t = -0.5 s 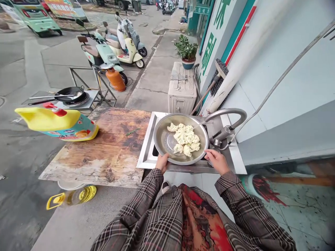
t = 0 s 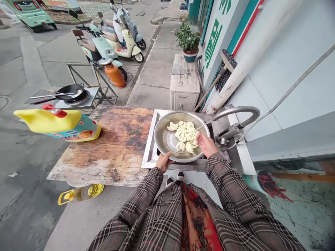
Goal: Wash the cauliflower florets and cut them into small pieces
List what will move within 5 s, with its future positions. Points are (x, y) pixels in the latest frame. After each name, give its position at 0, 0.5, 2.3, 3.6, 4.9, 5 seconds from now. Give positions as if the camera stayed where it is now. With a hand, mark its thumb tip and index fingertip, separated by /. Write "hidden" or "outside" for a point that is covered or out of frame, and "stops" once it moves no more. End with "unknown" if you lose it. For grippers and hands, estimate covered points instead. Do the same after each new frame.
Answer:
left hand: (173, 153)/(170, 150) (171, 149)/(168, 146) (169, 147)/(166, 144) (181, 132)/(175, 124) (192, 131)/(193, 127) (186, 123)/(184, 118)
right hand: (201, 133)/(198, 134) (200, 125)/(196, 126) unknown

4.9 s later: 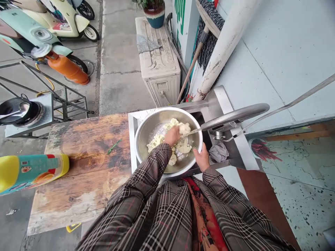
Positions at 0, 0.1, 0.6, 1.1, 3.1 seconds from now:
left hand: (181, 135)/(182, 128) (171, 127)/(167, 120) (183, 162)/(190, 150) (165, 142)/(159, 131) (173, 136)/(176, 136)

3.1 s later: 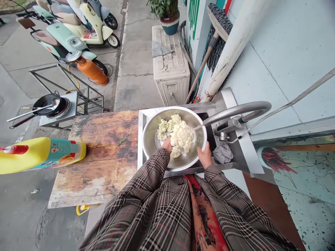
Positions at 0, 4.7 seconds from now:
cauliflower florets: (179, 135) (168, 145)
left hand: (177, 132)/(181, 133) (151, 161)/(148, 157)
right hand: (198, 147)/(202, 141) (179, 144)/(181, 141)

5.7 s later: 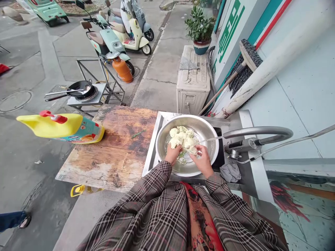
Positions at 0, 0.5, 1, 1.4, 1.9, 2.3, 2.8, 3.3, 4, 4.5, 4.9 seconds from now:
cauliflower florets: (184, 140) (186, 143) (186, 142) (187, 142) (187, 143) (186, 142) (187, 142) (189, 144) (190, 145) (189, 141) (192, 142)
right hand: (191, 155)/(194, 146) (195, 148)/(194, 144) unknown

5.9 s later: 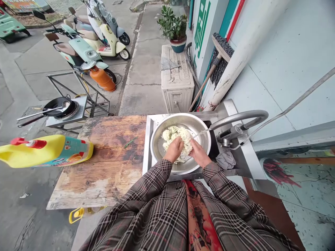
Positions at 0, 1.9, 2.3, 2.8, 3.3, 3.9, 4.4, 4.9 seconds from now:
left hand: (183, 143)/(183, 140) (181, 140)/(178, 147) (178, 142)/(177, 145) unknown

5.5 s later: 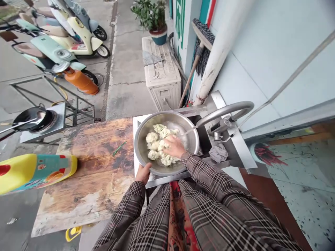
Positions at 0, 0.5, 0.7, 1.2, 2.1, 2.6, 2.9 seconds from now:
right hand: (166, 149)/(166, 139) (221, 144)/(221, 137) (206, 147)/(206, 139) (205, 146)/(205, 137) (203, 146)/(205, 136) (197, 148)/(198, 137) (178, 143)/(185, 134)

